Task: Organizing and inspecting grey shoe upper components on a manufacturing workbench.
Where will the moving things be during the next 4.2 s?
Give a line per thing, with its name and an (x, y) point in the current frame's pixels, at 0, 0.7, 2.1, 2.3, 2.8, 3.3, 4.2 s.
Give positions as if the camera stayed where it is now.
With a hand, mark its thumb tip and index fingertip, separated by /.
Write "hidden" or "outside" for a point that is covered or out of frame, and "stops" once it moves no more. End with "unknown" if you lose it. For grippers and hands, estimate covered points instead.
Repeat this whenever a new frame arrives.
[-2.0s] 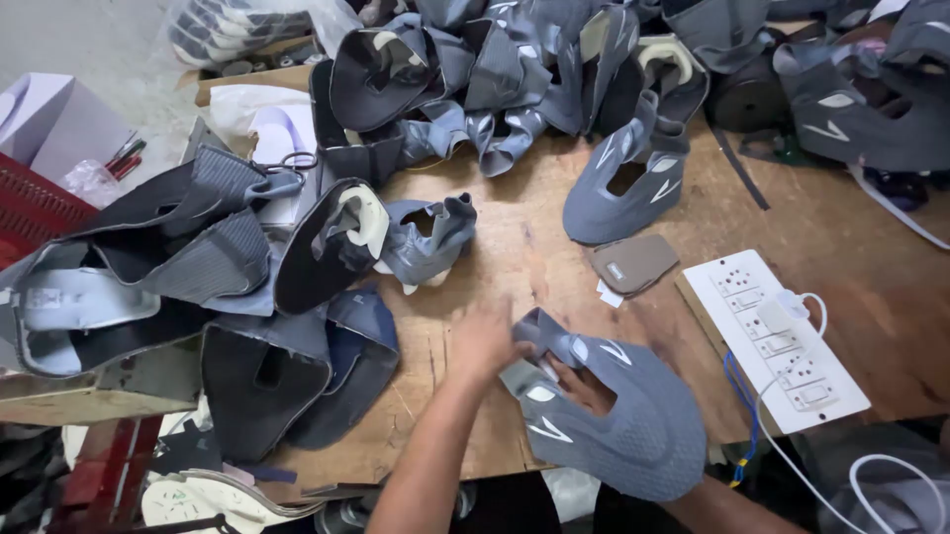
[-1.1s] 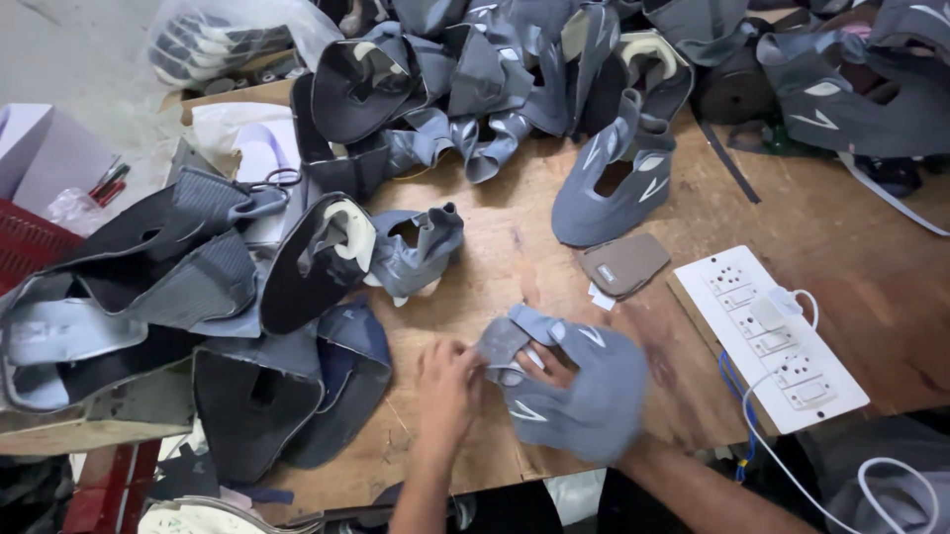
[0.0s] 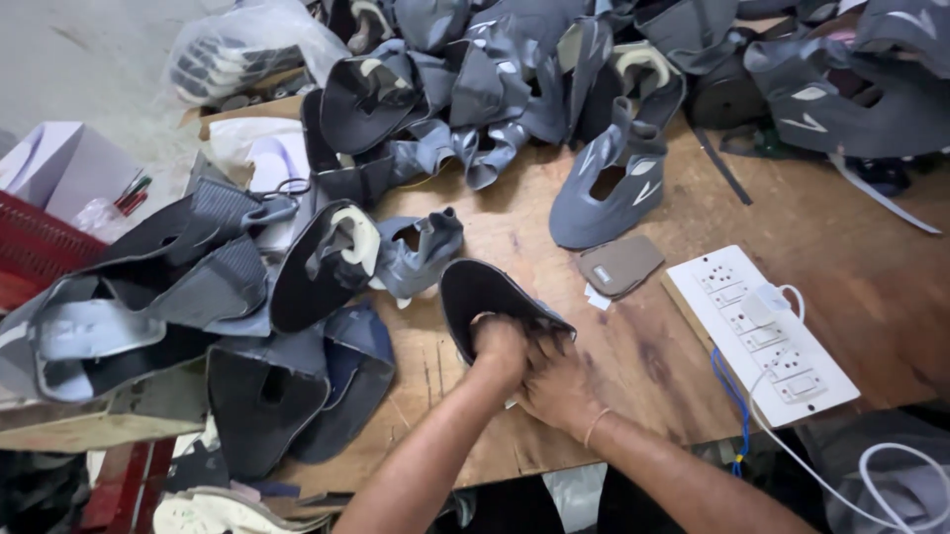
grey shoe upper: (493, 304) (476, 303) (514, 320) (508, 310) (493, 317) (505, 339) (538, 376)
left hand: (514, 351)/(511, 346) (515, 312)/(513, 309) (527, 344)/(528, 349) (523, 339)/(517, 342) (516, 342)/(514, 337) (519, 353)/(513, 361) (543, 390)/(548, 369)
right hand: (513, 391)/(519, 361) (514, 384)/(518, 358) (518, 395)/(532, 375) (516, 386)/(525, 369) (519, 423)/(525, 375) (502, 411)/(513, 373) (580, 397)/(590, 380)

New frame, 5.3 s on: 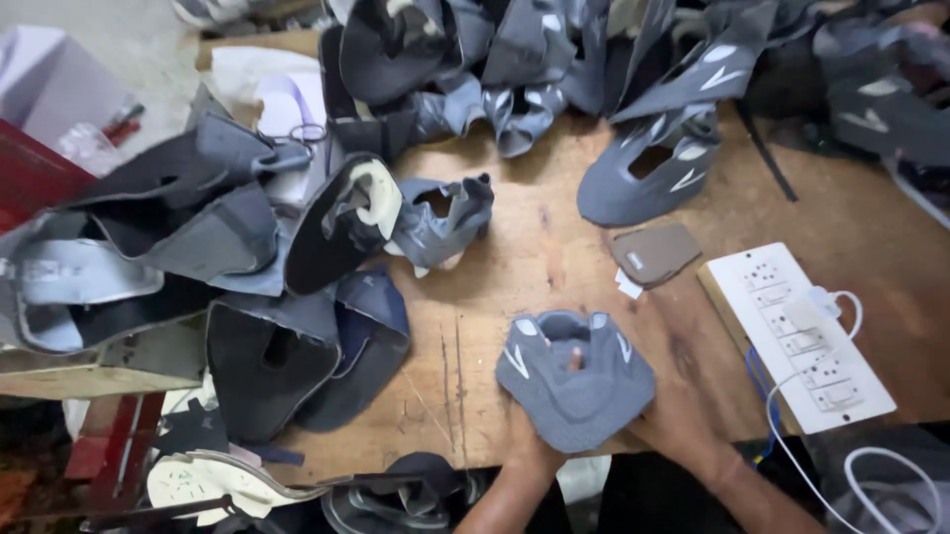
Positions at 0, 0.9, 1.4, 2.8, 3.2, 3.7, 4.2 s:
grey shoe upper: (574, 383) (574, 314) (604, 316) (531, 319) (535, 310) (557, 308) (571, 299)
left hand: (592, 410)/(570, 353) (615, 349)/(580, 306) (613, 353)/(588, 320) (534, 308)/(524, 302) (536, 312)/(537, 298) (543, 348)/(545, 332) (559, 355)/(560, 346)
right hand: (622, 412)/(628, 384) (627, 361)/(624, 354) (624, 327)/(620, 311) (541, 370)/(528, 347) (553, 331)/(544, 295) (563, 304)/(546, 286) (564, 314)/(555, 308)

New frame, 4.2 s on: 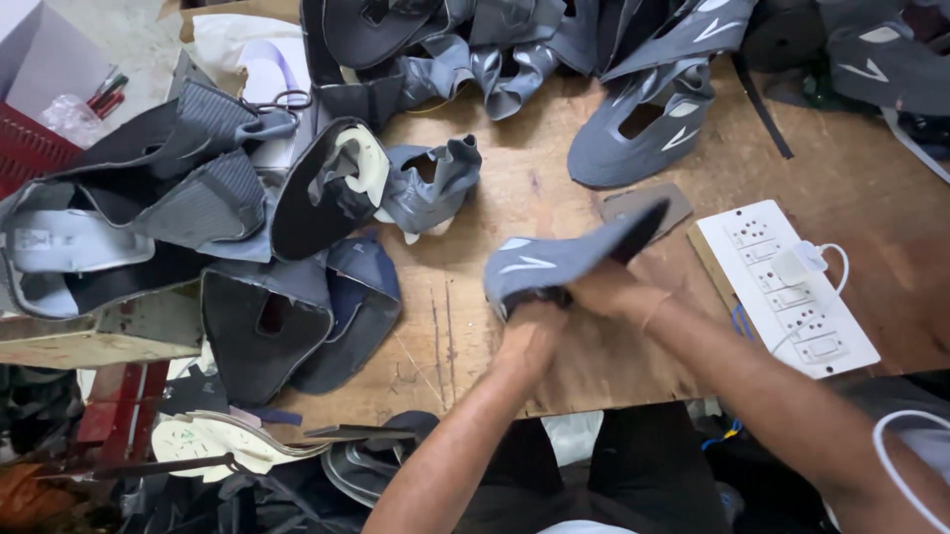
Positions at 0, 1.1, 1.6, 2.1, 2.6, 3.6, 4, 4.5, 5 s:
grey shoe upper: (564, 263) (539, 289) (534, 298) (539, 270) (584, 298) (526, 294) (516, 300) (525, 288) (531, 313)
left hand: (552, 318)/(553, 310) (542, 293)/(535, 291) (549, 364)/(538, 315) (498, 307)/(483, 269) (551, 365)/(572, 409) (562, 316)/(544, 315) (531, 299)/(536, 286) (550, 304)/(546, 282) (535, 334)/(542, 300)
right hand: (557, 276)/(548, 270) (555, 321)/(548, 306) (550, 336)/(542, 309) (518, 351)/(529, 308) (543, 321)/(552, 297) (583, 301)/(577, 286) (549, 310)/(562, 285) (569, 308)/(570, 304) (565, 340)/(560, 322)

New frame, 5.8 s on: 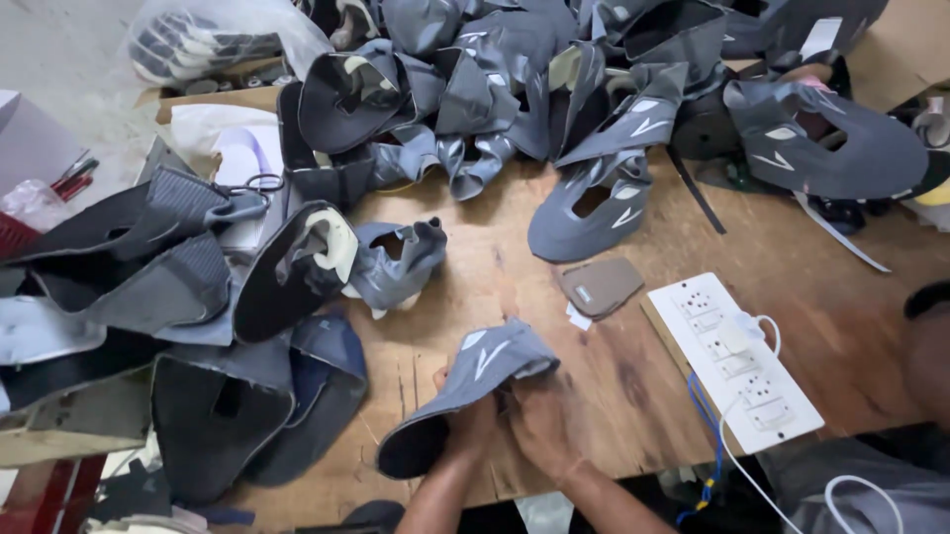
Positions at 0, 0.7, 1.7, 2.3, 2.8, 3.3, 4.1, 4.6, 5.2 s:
grey shoe upper: (475, 381) (468, 369) (499, 370) (542, 375) (545, 419) (513, 382) hidden hidden hidden
grey shoe upper: (589, 208) (589, 208) (589, 208) (589, 208) (589, 208) (589, 208) (589, 208) (589, 208) (513, 354)
left hand: (496, 364)/(483, 344) (500, 399)/(495, 377) (527, 455)/(517, 429) (498, 420)/(490, 418) (543, 472)/(541, 429) (460, 415)/(457, 396) outside unknown
right hand: (511, 399)/(508, 376) (527, 446)/(512, 431) (515, 360)/(505, 358) (529, 444)/(524, 395) (517, 433)/(509, 401) (509, 427)/(484, 397) (536, 478)/(516, 443) (574, 222)/(592, 188) (558, 368)/(550, 360)

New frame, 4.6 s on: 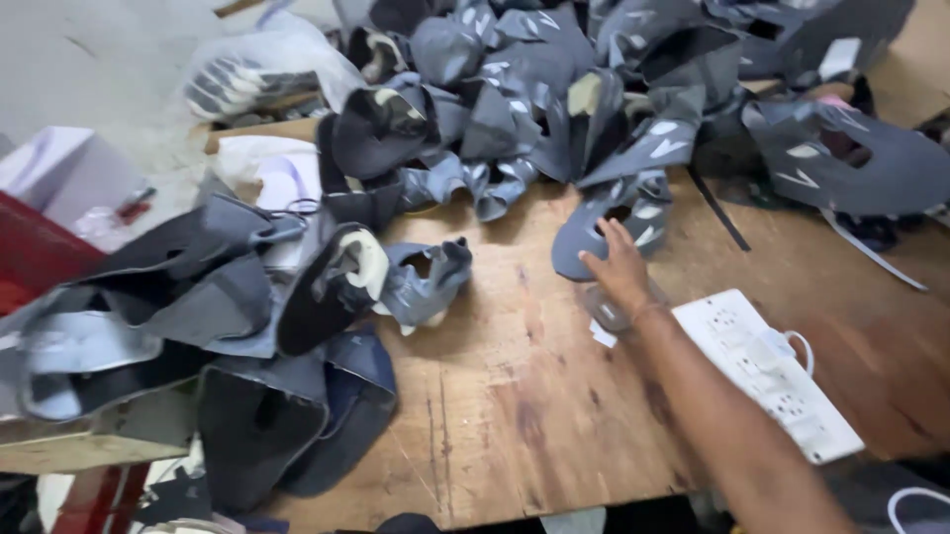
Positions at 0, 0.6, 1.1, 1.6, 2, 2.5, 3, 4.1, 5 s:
grey shoe upper: (612, 225) (521, 382) (510, 433) (583, 432) (635, 470) (615, 460) (604, 451) (528, 339) (486, 359)
flat brown pad: (609, 307) (609, 307) (682, 291) (673, 282) stops
right hand: (589, 256)/(607, 223) (567, 395)/(560, 387) (601, 349)/(616, 311) (560, 478)/(551, 448) (563, 476)/(572, 422) (565, 474)/(548, 423) (556, 464)/(546, 418) (530, 437)/(533, 413) (525, 429)/(523, 393)

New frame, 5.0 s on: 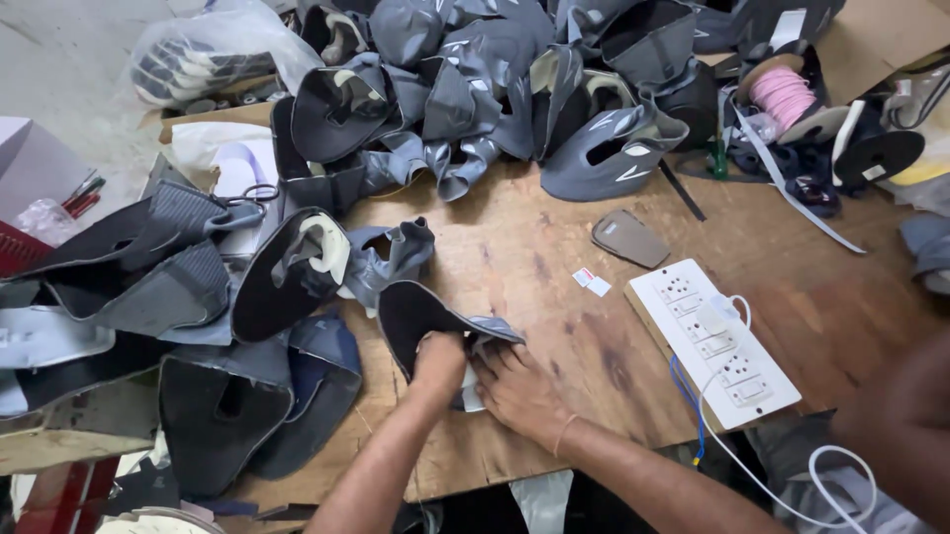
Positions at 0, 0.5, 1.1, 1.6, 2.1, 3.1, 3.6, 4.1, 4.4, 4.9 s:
grey shoe upper: (438, 323) (458, 331) (465, 338) (468, 350) (460, 324) (468, 363) (468, 334) (504, 394) (502, 394) (498, 386)
left hand: (459, 349)/(459, 351) (479, 398)/(473, 379) (493, 364)/(484, 365) (490, 370)/(482, 379) (476, 352)/(477, 350) (482, 370)/(488, 366) (486, 401)/(488, 399) (521, 443)/(503, 372) (533, 451)/(518, 379) (510, 420)/(502, 371)
right hand: (480, 389)/(477, 354) (488, 403)/(496, 385) (477, 399)/(485, 381) (477, 408)/(484, 389) (478, 390)/(478, 370) (478, 405)/(484, 378) (483, 340)/(495, 328) (562, 410)/(568, 397) (500, 419)/(483, 378) (497, 425)/(485, 368)

